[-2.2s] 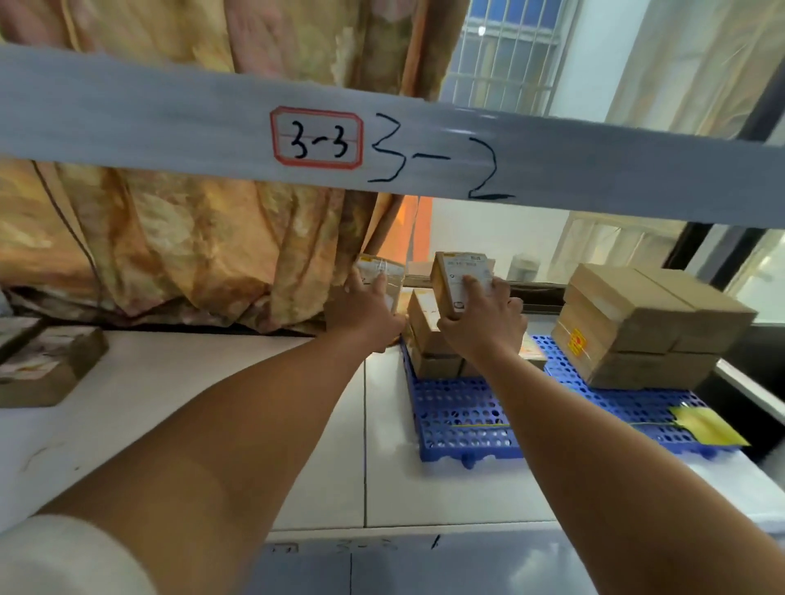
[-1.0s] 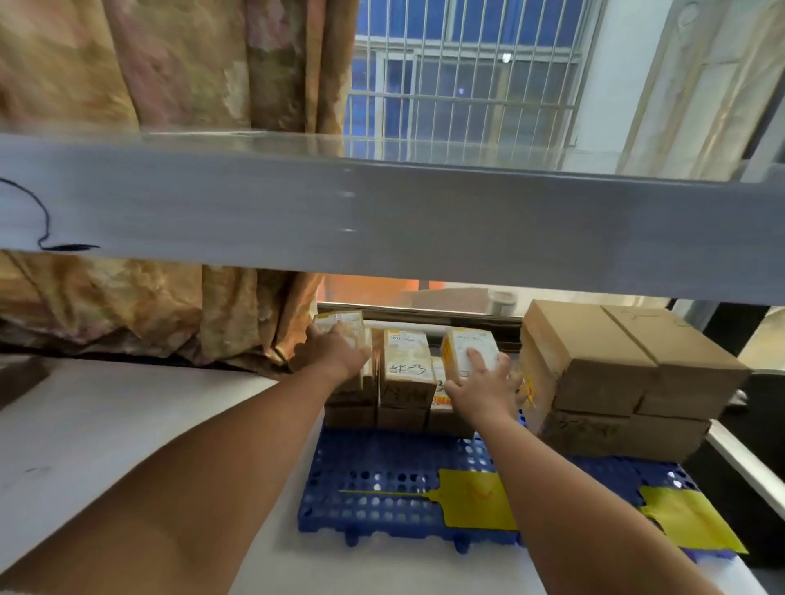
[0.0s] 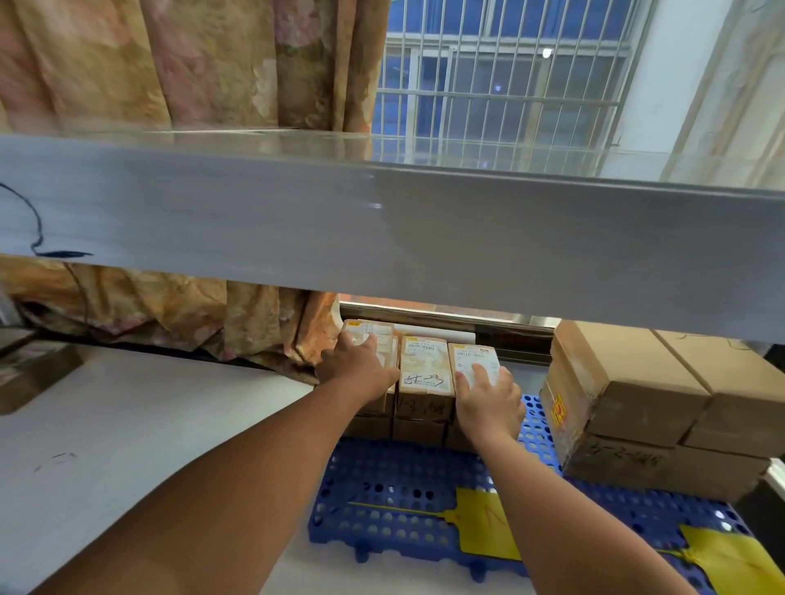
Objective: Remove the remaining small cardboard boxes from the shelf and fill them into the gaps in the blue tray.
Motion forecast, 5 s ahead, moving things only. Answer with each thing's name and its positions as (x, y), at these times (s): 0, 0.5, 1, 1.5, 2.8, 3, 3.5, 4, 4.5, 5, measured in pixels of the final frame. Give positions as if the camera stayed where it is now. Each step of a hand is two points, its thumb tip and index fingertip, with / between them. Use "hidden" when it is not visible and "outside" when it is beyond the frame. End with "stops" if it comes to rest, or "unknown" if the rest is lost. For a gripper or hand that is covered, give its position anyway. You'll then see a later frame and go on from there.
small cardboard box marked 2-4: (368, 343) (362, 326) (377, 327) (381, 334) (408, 344) stops
small cardboard box with white label: (476, 373) (475, 371) (473, 371) (478, 376) (475, 393) stops
small cardboard box marked 2-3: (12, 341) (12, 341) (12, 341) (12, 341) (12, 341) (12, 341) (12, 341) (12, 341) (12, 341) (7, 359)
small cardboard box with striped tape: (37, 374) (37, 374) (37, 374) (37, 374) (37, 374) (37, 374) (37, 374) (37, 374) (37, 374) (71, 372)
left hand: (395, 368)/(369, 333) (389, 339)/(356, 310) (401, 328)/(366, 310) (400, 326)/(378, 316) (108, 392)/(121, 374) outside outside outside outside outside
right hand: (462, 371)/(477, 364) (456, 368)/(473, 356) (438, 375)/(453, 348) (451, 388)/(466, 361) (202, 386)/(207, 344) (82, 436)/(86, 373) outside outside outside outside

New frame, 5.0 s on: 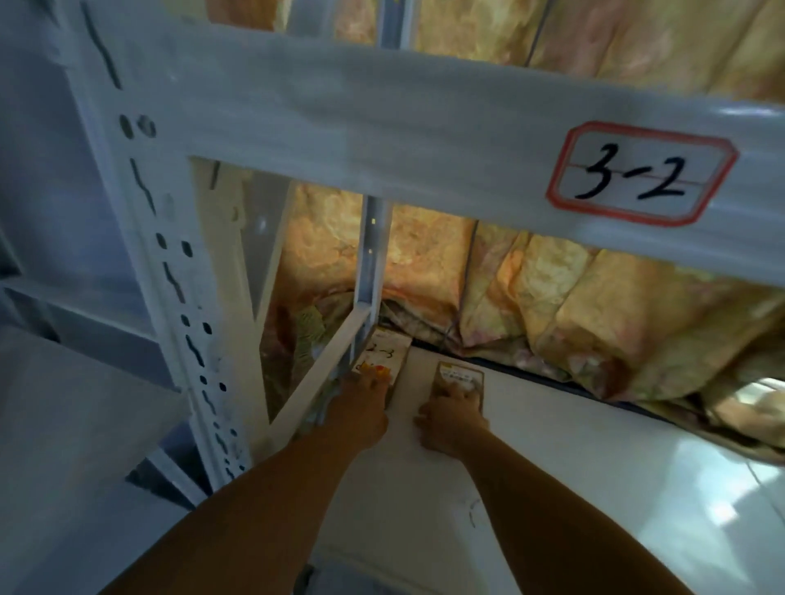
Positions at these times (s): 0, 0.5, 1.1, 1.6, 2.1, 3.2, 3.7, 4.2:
small cardboard box marked 2-3: (380, 362) (378, 364) (392, 383) (415, 418) (416, 420) (497, 479) (635, 551) (667, 551)
small cardboard box with striped tape: (457, 390) (485, 409) (483, 414) (484, 414) (495, 436) (585, 500) (747, 581) outside
left hand: (381, 405)/(382, 369) (395, 418)/(379, 365) (409, 419)/(393, 397) (432, 424)/(418, 420) (445, 441)/(435, 407) (552, 520)/(491, 435) outside/(626, 512) outside/(664, 514)
right hand: (413, 433)/(417, 412) (446, 439)/(445, 412) (441, 442)/(442, 415) (449, 445)/(446, 415) (467, 462)/(481, 407) (594, 570)/(615, 492) outside outside

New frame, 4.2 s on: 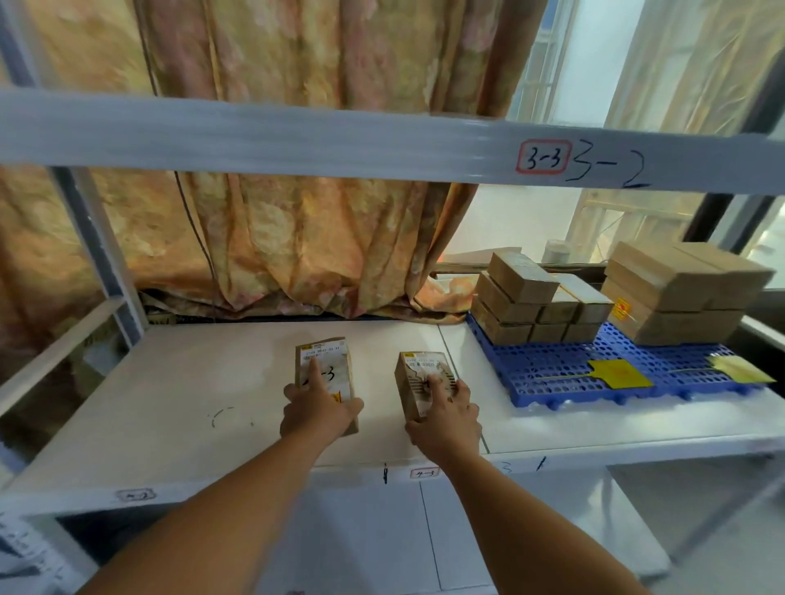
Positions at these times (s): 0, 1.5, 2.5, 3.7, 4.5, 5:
small cardboard box marked 2-3: (325, 382) (589, 341) (622, 267) (592, 264) (584, 272) (573, 269)
small cardboard box with striped tape: (426, 386) (650, 349) (665, 304) (637, 281) (623, 284) (623, 270)
left hand: (358, 398)/(310, 357) (611, 365)/(575, 323) (644, 283)/(610, 259) (611, 280)/(582, 255) (613, 283)/(567, 254) (530, 273)/(517, 273)
right hand: (408, 420)/(434, 372) (631, 377)/(657, 344) (650, 328)/(673, 301) (626, 301)/(641, 276) (614, 299)/(621, 278) (611, 286)/(622, 262)

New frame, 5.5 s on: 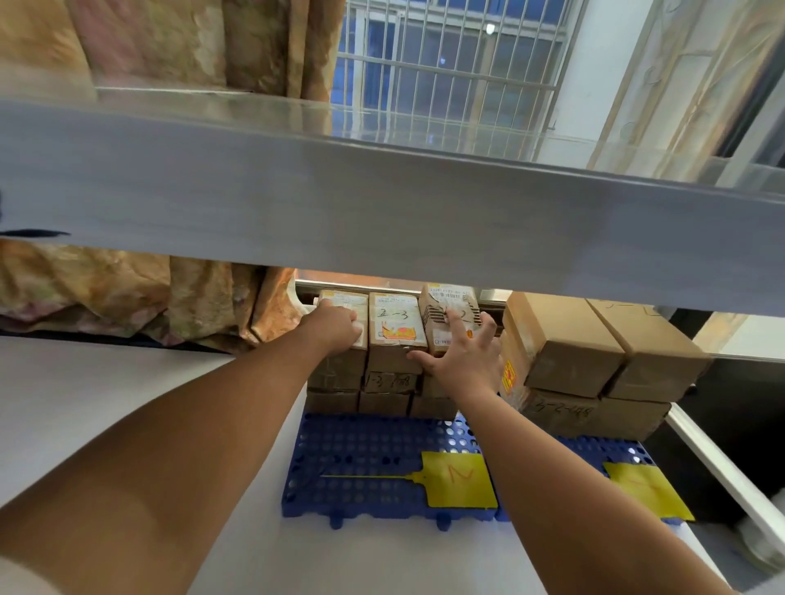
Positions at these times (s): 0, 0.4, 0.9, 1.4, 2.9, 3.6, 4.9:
left hand: (355, 319)/(350, 316) (389, 327)/(346, 319) (356, 360)/(357, 303) (383, 360)/(366, 297) (406, 352)/(410, 320) (472, 401)/(461, 398) (539, 391)/(509, 361)
right hand: (412, 348)/(452, 309) (410, 344)/(446, 309) (428, 320)/(463, 306) (427, 323)/(452, 314) (431, 342)/(451, 320) (488, 389)/(490, 383) (683, 360)/(694, 345)

